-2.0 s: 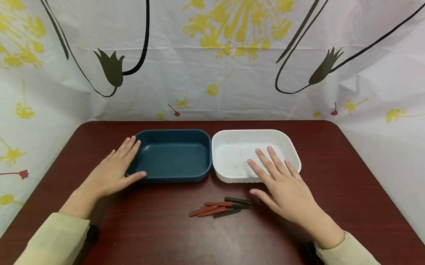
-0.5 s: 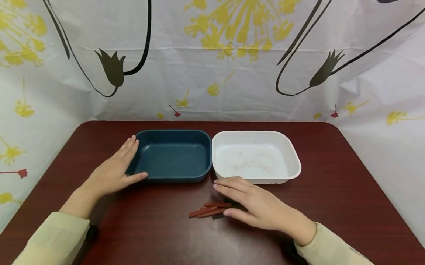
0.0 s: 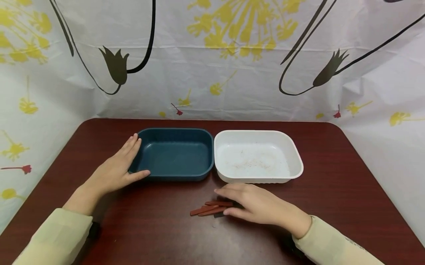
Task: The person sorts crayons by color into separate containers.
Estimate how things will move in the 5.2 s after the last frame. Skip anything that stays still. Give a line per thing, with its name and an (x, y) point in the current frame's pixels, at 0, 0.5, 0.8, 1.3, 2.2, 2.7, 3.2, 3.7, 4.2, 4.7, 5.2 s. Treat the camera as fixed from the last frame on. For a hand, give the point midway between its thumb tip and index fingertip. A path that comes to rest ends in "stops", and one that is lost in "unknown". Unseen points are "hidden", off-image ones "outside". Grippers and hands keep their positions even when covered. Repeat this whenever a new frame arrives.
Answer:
red crayon: (219, 203) (219, 203) (219, 203) (219, 204) (217, 201) (212, 199) (204, 189) (198, 175) (192, 162) (184, 156) (180, 155)
right hand: (223, 202) (225, 204) (227, 205) (227, 206) (227, 203) (222, 201) (214, 191) (207, 178) (202, 165) (193, 159) (188, 157)

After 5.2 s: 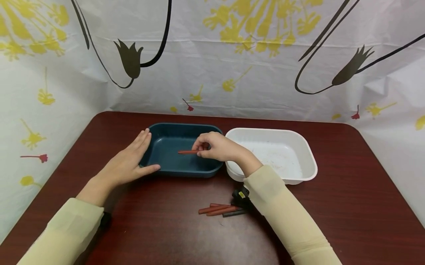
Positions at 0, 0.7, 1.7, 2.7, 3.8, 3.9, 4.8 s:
red crayon: (191, 152) (194, 164) stops
right hand: (199, 154) (199, 151) (205, 152) (211, 162) (215, 178) (216, 180) (218, 196)

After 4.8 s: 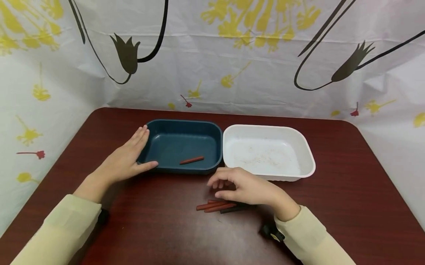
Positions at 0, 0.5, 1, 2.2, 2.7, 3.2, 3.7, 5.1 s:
red crayon: (210, 205) (210, 205) (210, 205) (209, 208) (208, 210) (206, 209) (201, 205) (193, 182)
right hand: (216, 193) (214, 203) (216, 208) (224, 207) (223, 207) (220, 206) (215, 202) (208, 182)

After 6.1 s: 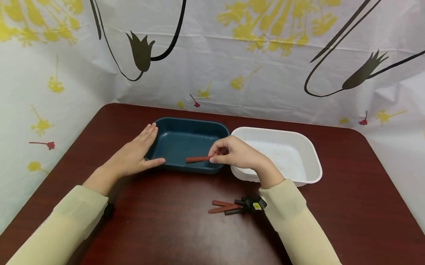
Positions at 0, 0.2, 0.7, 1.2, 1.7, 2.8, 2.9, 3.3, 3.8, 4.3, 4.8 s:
red crayon: (200, 159) (200, 155) (197, 150) (195, 145) (205, 155) stops
right hand: (214, 161) (213, 157) (210, 151) (207, 147) (208, 141) (212, 139) (213, 140) (214, 142) (223, 146) (229, 150) (234, 160)

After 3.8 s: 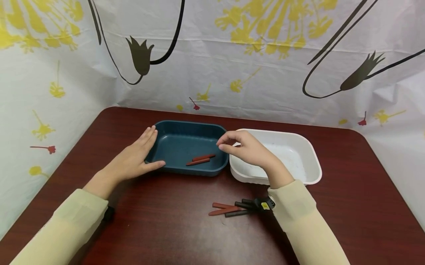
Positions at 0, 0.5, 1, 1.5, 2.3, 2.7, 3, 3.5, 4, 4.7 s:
right hand: (222, 147) (228, 152) (234, 161) (233, 169) (234, 186) (231, 197) (228, 204) (228, 209) (232, 213) (234, 209)

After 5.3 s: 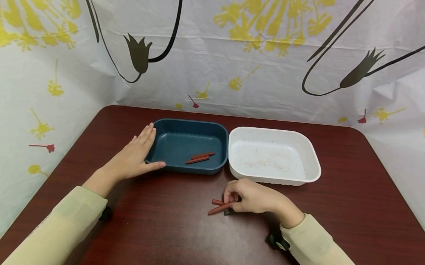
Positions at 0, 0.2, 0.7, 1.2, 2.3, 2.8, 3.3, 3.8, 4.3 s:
red crayon: (221, 208) (220, 209) (215, 207) (208, 203) (194, 196) (190, 189) (187, 175) (185, 163) (184, 155)
right hand: (234, 207) (233, 206) (228, 204) (219, 201) (205, 194) (203, 187) (200, 173) (197, 164) (195, 156)

